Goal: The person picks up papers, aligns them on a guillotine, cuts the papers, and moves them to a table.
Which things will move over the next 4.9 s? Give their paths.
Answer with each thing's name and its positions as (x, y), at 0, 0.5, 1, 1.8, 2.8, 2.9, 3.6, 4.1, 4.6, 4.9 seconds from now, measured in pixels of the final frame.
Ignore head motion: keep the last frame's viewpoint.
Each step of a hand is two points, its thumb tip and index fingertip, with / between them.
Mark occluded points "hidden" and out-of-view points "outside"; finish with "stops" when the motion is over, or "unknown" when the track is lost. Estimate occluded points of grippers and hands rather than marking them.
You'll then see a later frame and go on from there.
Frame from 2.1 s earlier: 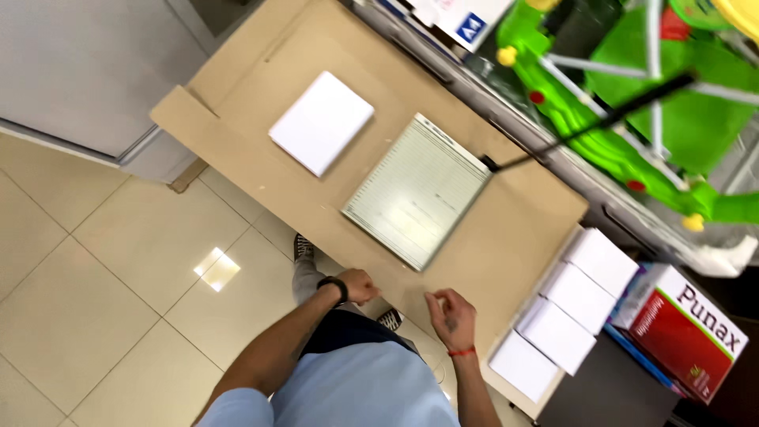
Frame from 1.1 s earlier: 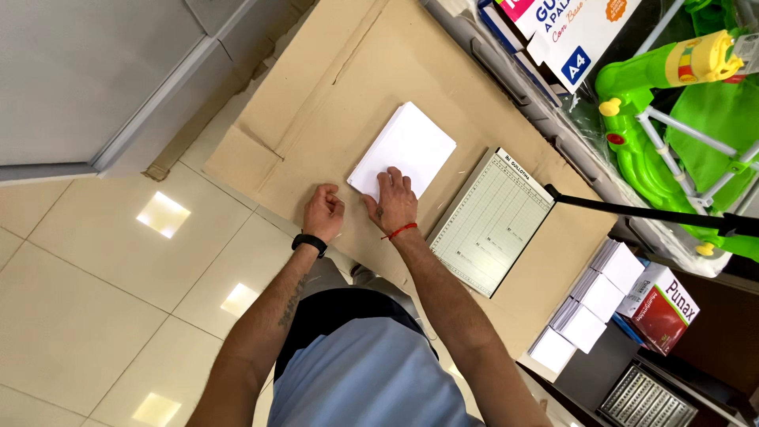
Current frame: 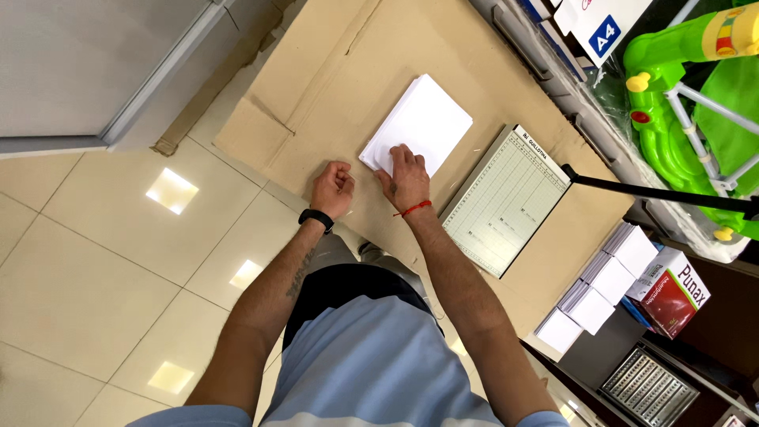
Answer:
thin batch of white paper sheets: (415, 128) (439, 125) (498, 242) (495, 235) (510, 261) (516, 257) (536, 229) (538, 228) (534, 227) (540, 228)
left hand: (351, 180)/(350, 170) (355, 177)/(352, 161) (472, 215)/(479, 216) (479, 221)/(490, 209) (488, 249)/(494, 254) (491, 248)/(499, 252) (514, 218)/(528, 209) (521, 225)/(532, 207) (521, 227)/(530, 207) (521, 227)/(535, 212)
right hand: (377, 172)/(392, 151) (434, 168)/(431, 160) (525, 265)/(532, 259) (509, 254)/(519, 249) (517, 290)/(529, 276) (525, 294)/(533, 275) (540, 250)/(544, 243) (541, 249)/(545, 243) (536, 249)/(540, 243) (543, 259)/(547, 252)

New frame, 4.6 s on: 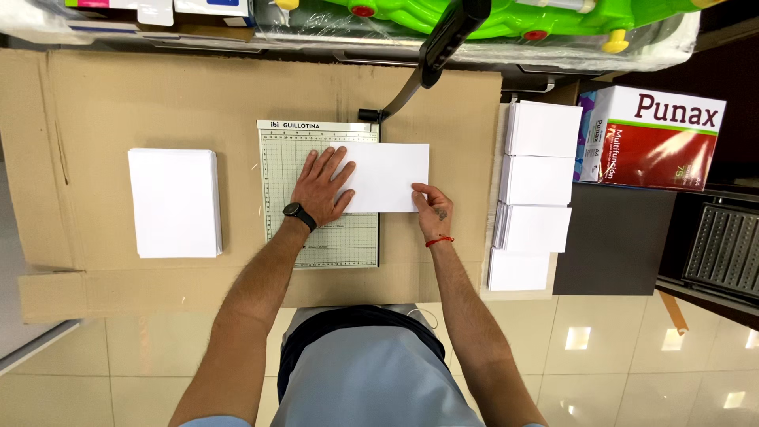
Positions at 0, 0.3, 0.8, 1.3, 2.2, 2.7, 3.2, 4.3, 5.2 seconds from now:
black guillotine blade lever: (429, 62) (429, 62) (429, 62) (414, 154) (398, 220) (384, 220) (419, 95) (416, 80) (416, 80)
thin batch of white paper sheets: (379, 178) (379, 178) (376, 182) (376, 175) (377, 178) (362, 174) (364, 178) (405, 185) (436, 317)
left hand: (356, 190)/(355, 164) (357, 191)/(361, 165) (366, 205)/(364, 168) (362, 199)/(363, 157) (361, 198)/(362, 158) (361, 197)/(362, 157) (363, 199)/(365, 155) (397, 185)/(409, 149) (415, 303)/(434, 278)
right hand: (414, 193)/(414, 184) (414, 204)/(417, 192) (396, 221)/(402, 211) (415, 159)/(427, 151) (390, 282)/(409, 290) (371, 304)/(387, 306) (428, 81)/(449, 71) (423, 210)/(430, 212) (440, 323)/(444, 314)

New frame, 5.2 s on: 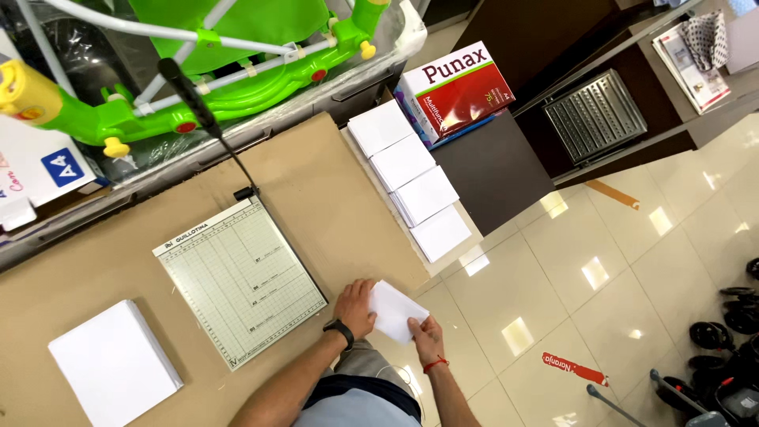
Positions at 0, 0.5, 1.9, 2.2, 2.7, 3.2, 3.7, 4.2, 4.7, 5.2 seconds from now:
thin batch of white paper sheets: (395, 311) (273, 309) (439, 253) (437, 234) stops
left hand: (374, 313)/(375, 281) (256, 311)/(265, 302) (338, 314)/(339, 307) (315, 328)/(319, 320) unknown
right hand: (409, 317)/(409, 307) (299, 298)/(291, 293) (440, 262)/(438, 264) (448, 243)/(444, 252) (448, 255)/(444, 254) (286, 316)/(300, 325) (125, 419)/(118, 404) (135, 408)/(116, 393) (117, 411)/(102, 392) (118, 395)/(109, 381)

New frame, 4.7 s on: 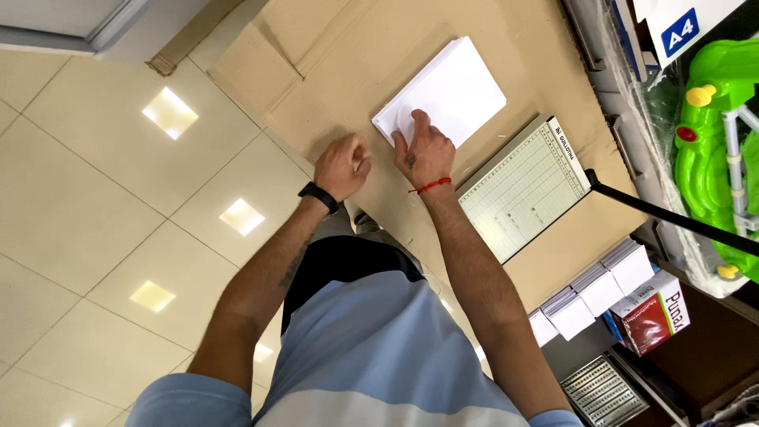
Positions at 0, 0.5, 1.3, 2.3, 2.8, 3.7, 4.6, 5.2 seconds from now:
thin batch of white paper sheets: (441, 97) (443, 96) (444, 96) (445, 98) (443, 96) (447, 100) (499, 237) (526, 243)
left hand: (367, 159)/(361, 155) (381, 140)/(379, 116) (387, 131)/(388, 120) (392, 129)/(393, 116) (385, 134)/(379, 122) (383, 130)/(381, 119) (486, 217)/(496, 219) (518, 222)/(532, 239)
right hand: (395, 134)/(413, 116) (408, 129)/(419, 115) (389, 140)/(418, 114) (395, 138)/(420, 116) (399, 135)/(419, 117) (405, 133)/(408, 130) (515, 265)/(525, 259) (535, 276)/(548, 260)

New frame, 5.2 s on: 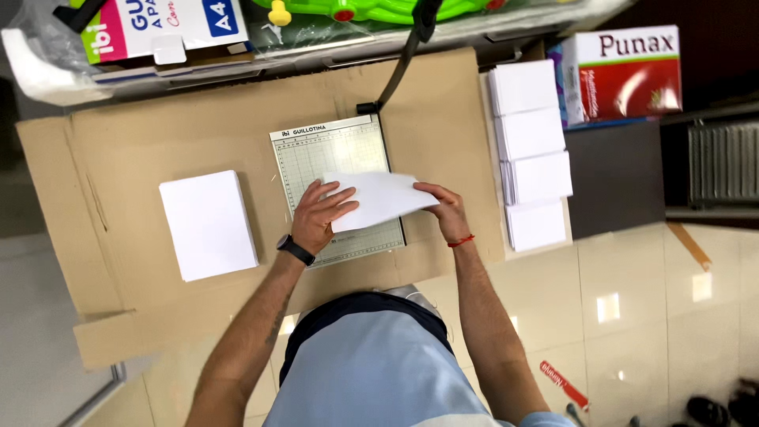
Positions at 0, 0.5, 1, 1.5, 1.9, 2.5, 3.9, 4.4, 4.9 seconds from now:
black guillotine blade lever: (409, 47) (409, 47) (409, 47) (409, 47) (409, 47) (409, 47) (420, 191) (412, 21) (412, 48)
thin batch of white paper sheets: (377, 199) (389, 171) (382, 165) (381, 166) (383, 167) (383, 164) (384, 162) (372, 160) (381, 163)
left hand: (338, 204)/(359, 201) (351, 182)/(369, 169) (371, 181)/(368, 156) (371, 182)/(368, 157) (373, 183)/(369, 157) (380, 182)/(375, 153) (377, 183)/(371, 152) (354, 179)/(349, 144) (365, 174)/(351, 144)
right hand: (426, 204)/(417, 184) (426, 170)/(422, 159) (422, 164)/(418, 155) (421, 166)/(417, 157) (422, 168)/(419, 158) (423, 220)/(417, 214) (434, 246)/(445, 227) (418, 22)/(431, 12) (394, 170)/(397, 175)

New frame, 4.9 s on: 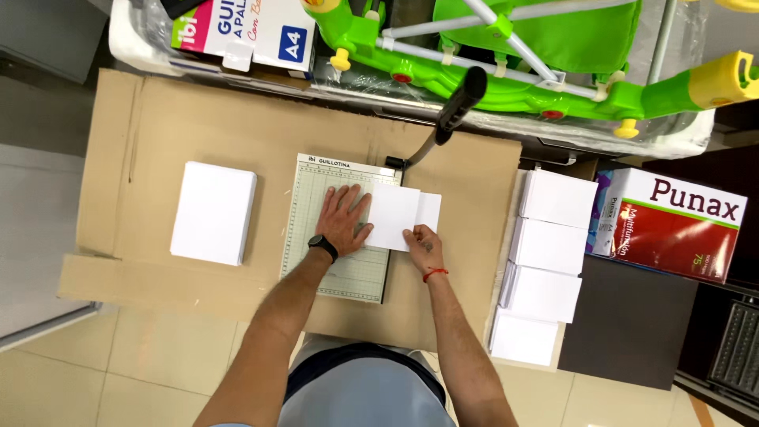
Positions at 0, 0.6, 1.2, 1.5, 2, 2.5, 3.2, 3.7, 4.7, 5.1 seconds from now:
thin batch of white paper sheets: (395, 217) (420, 218) stops
left hand: (373, 224)/(370, 192) (344, 294)/(338, 267) (246, 306)/(235, 282) (213, 299)/(208, 280) (193, 279)/(176, 257) (199, 271)/(183, 252) (186, 259)/(181, 242) (189, 258)/(183, 248) (187, 253)/(178, 248) (180, 258)/(168, 248)
right hand: (405, 228)/(406, 234) (398, 246)/(403, 250) (218, 265)/(223, 251) (215, 262)/(213, 229) (215, 264)/(217, 230) (211, 263)/(215, 229) (205, 254)/(211, 223) (199, 258)/(212, 218) (199, 256)/(209, 219) (210, 245)/(212, 224)

